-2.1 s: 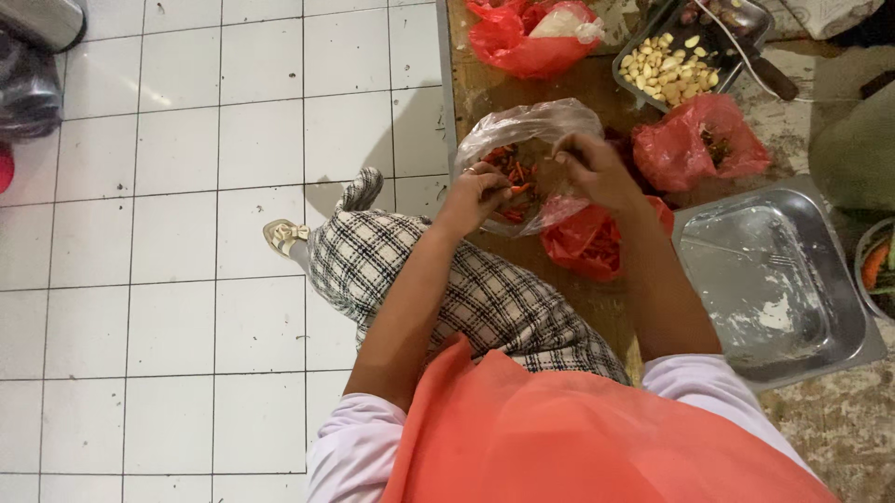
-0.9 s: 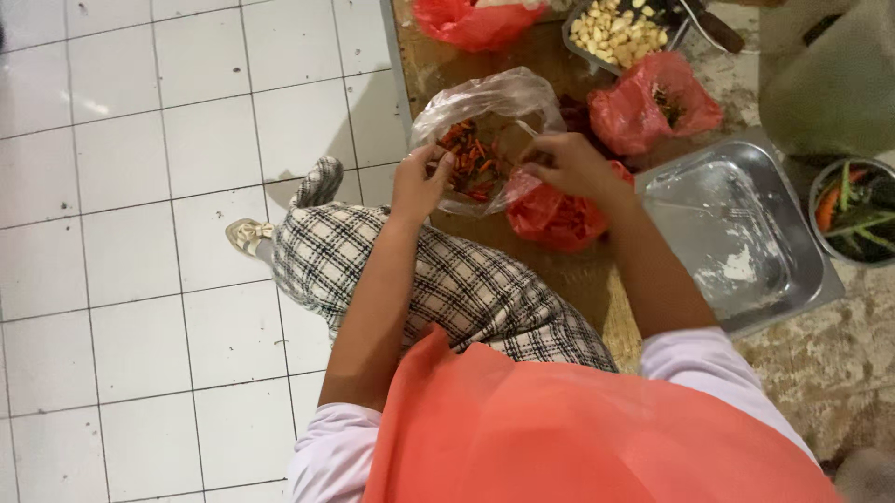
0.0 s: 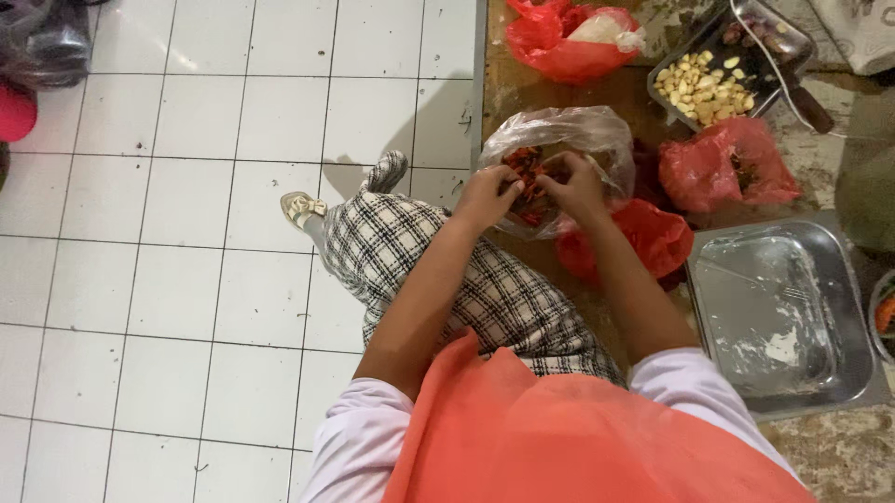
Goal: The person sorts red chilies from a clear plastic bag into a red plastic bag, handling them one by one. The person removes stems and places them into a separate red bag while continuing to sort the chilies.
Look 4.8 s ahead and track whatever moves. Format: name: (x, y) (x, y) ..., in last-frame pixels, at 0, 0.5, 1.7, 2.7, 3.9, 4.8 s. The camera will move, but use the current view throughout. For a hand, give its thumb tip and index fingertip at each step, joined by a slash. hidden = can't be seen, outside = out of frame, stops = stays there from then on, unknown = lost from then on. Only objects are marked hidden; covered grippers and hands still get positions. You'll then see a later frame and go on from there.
red chili: (530, 182) (532, 183) (533, 179) (512, 185) (533, 196) (617, 216)
left hand: (522, 183)/(513, 178) (527, 185)/(520, 177) (526, 189)/(529, 175) (511, 189)/(507, 177) (520, 193)/(522, 185) (524, 198)/(527, 190)
right hand: (537, 177)/(544, 163) (537, 185)/(540, 179) (545, 178)/(539, 181) (541, 174)/(544, 168) (542, 207)/(537, 195) (620, 231)/(613, 216)

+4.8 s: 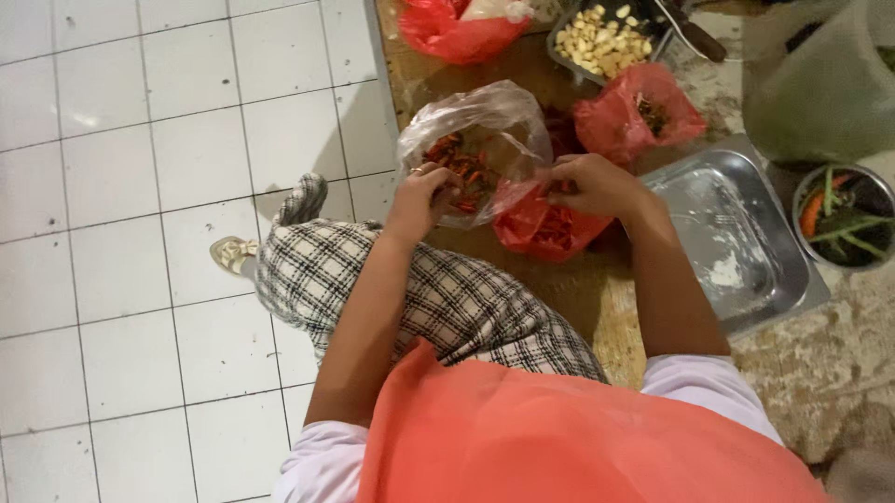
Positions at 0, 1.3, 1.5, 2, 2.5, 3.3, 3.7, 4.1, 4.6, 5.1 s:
left hand: (454, 189)/(455, 180) (438, 176)/(434, 168) (437, 181)/(435, 172) (440, 185)/(435, 180) (441, 184)/(437, 172) (444, 180)/(439, 170) (444, 178)/(438, 172) (437, 178)/(432, 168) (430, 180)/(425, 160) (431, 181)/(430, 166)
right hand: (554, 202)/(545, 188) (549, 206)/(554, 193) (501, 194)/(502, 181) (472, 170)/(465, 166) (467, 170)/(467, 160) (465, 172)/(462, 166) (458, 165)/(456, 166) (473, 163)/(467, 151) (466, 174)/(461, 176) (471, 183)/(462, 179)

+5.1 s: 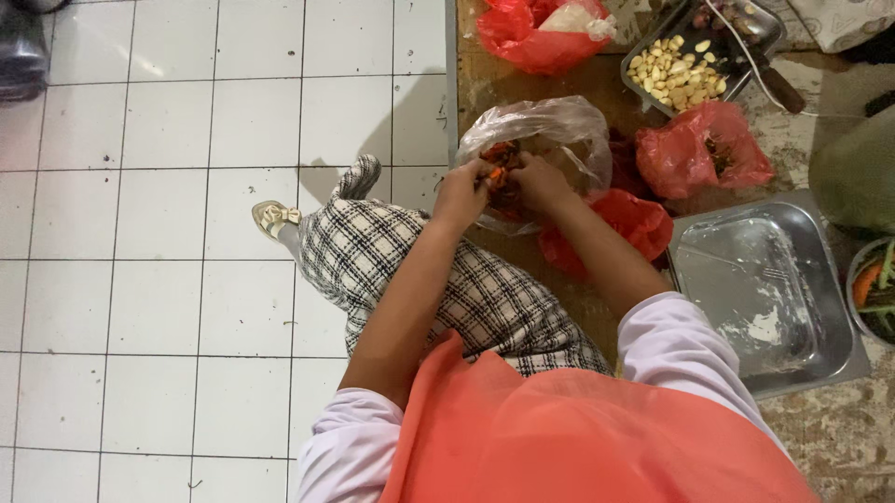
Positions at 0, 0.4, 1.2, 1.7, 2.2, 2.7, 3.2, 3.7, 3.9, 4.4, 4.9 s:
orange-red chili: (496, 173) (501, 177) (509, 185) (503, 175) (503, 179) (500, 180) (500, 179) (537, 196) (534, 190) (619, 220) hidden
left hand: (488, 179)/(489, 165) (495, 187)/(487, 173) (504, 192)/(503, 182) (500, 182)/(500, 170) (499, 186)/(499, 172) (497, 186)/(497, 173) (496, 187)/(497, 173) (531, 203)/(527, 183) (530, 198)/(519, 183) (488, 159)/(486, 155) (479, 165)/(474, 162)
right hand: (521, 190)/(513, 184) (519, 184)/(518, 172) (525, 187)/(522, 184) (513, 166)/(510, 170) (523, 185)/(521, 183) (519, 197)/(518, 184) (601, 207)/(603, 196) (543, 207)/(540, 182) (534, 200)/(534, 187) (617, 228)/(614, 210) (511, 175)/(503, 164)

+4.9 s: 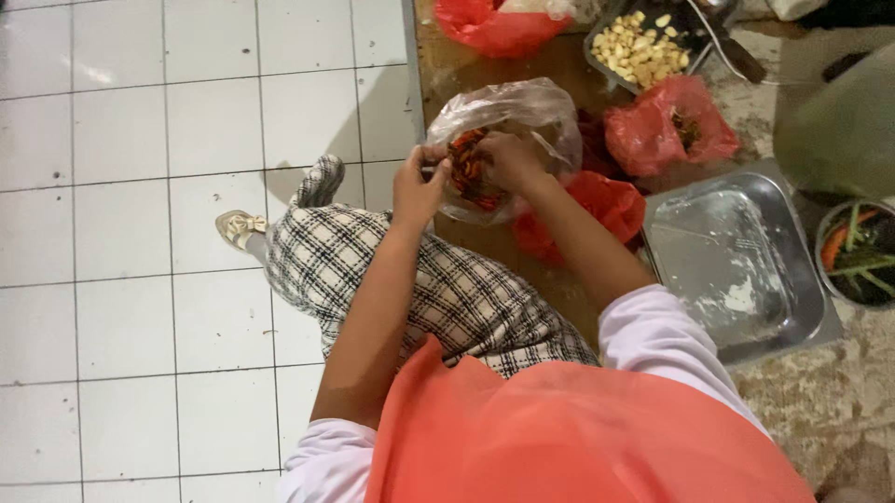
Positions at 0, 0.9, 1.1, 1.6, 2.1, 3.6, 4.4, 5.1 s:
left hand: (447, 160)/(442, 157) (457, 171)/(451, 158) (461, 177)/(455, 164) (461, 178)/(456, 165) (471, 178)/(466, 164) (475, 189)/(472, 174) (471, 186)/(468, 172) (476, 178)/(471, 169)
right hand: (483, 167)/(474, 155) (496, 163)/(487, 149) (520, 170)/(506, 162) (511, 176)/(511, 165) (485, 174)/(479, 173) (525, 188)/(520, 174) (518, 178)/(514, 162) (485, 172)/(484, 171)

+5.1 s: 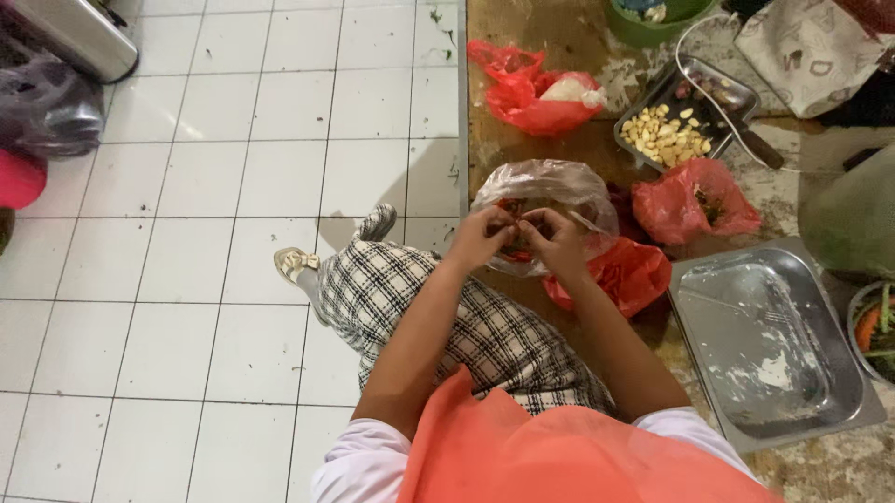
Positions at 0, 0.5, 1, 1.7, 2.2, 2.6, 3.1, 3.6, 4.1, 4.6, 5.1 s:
red chili: (516, 224) (520, 226) (521, 221) (525, 222) (625, 242) hidden hidden hidden hidden hidden hidden
red chili: hidden hidden hidden hidden hidden hidden hidden hidden hidden (522, 233) (581, 242)
left hand: (512, 228)/(509, 220) (513, 234)/(513, 221) (518, 226)/(512, 217) (519, 236)/(518, 216) (485, 204)/(483, 198) (487, 219)/(481, 209) stops
right hand: (522, 223)/(521, 222) (525, 225)/(526, 225) (525, 223)/(532, 222) (533, 225)/(536, 210) (619, 248)/(629, 232) (522, 246)/(518, 237) (519, 252)/(516, 248) (519, 258)/(518, 240) (525, 246)/(533, 234) (529, 240)/(526, 234) (592, 242)/(584, 238)

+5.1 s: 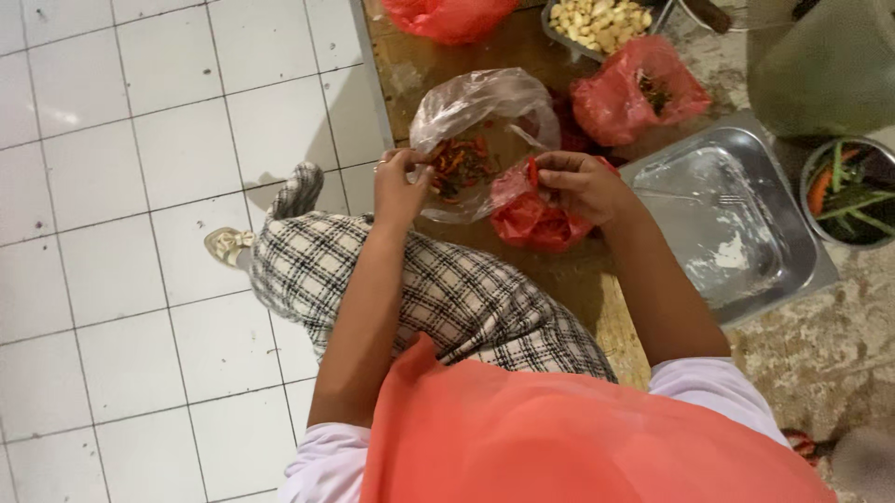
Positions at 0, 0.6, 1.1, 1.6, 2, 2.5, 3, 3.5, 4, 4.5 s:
left hand: (430, 168)/(423, 158) (428, 172)/(420, 166) (425, 179)/(419, 178) (428, 181)/(420, 178) (441, 175)/(434, 165) (453, 178)/(451, 168) (460, 184)/(454, 172) (461, 199)/(460, 189) (461, 183)/(458, 168) (455, 179)/(451, 167)
right hand: (544, 170)/(536, 166) (569, 191)/(580, 165) (457, 193)/(459, 184) (463, 198)/(463, 185) (472, 179)/(475, 169) (467, 170)/(463, 161) (469, 170)/(468, 168) (479, 151)/(481, 151) (467, 181)/(467, 169) (462, 181)/(467, 170)

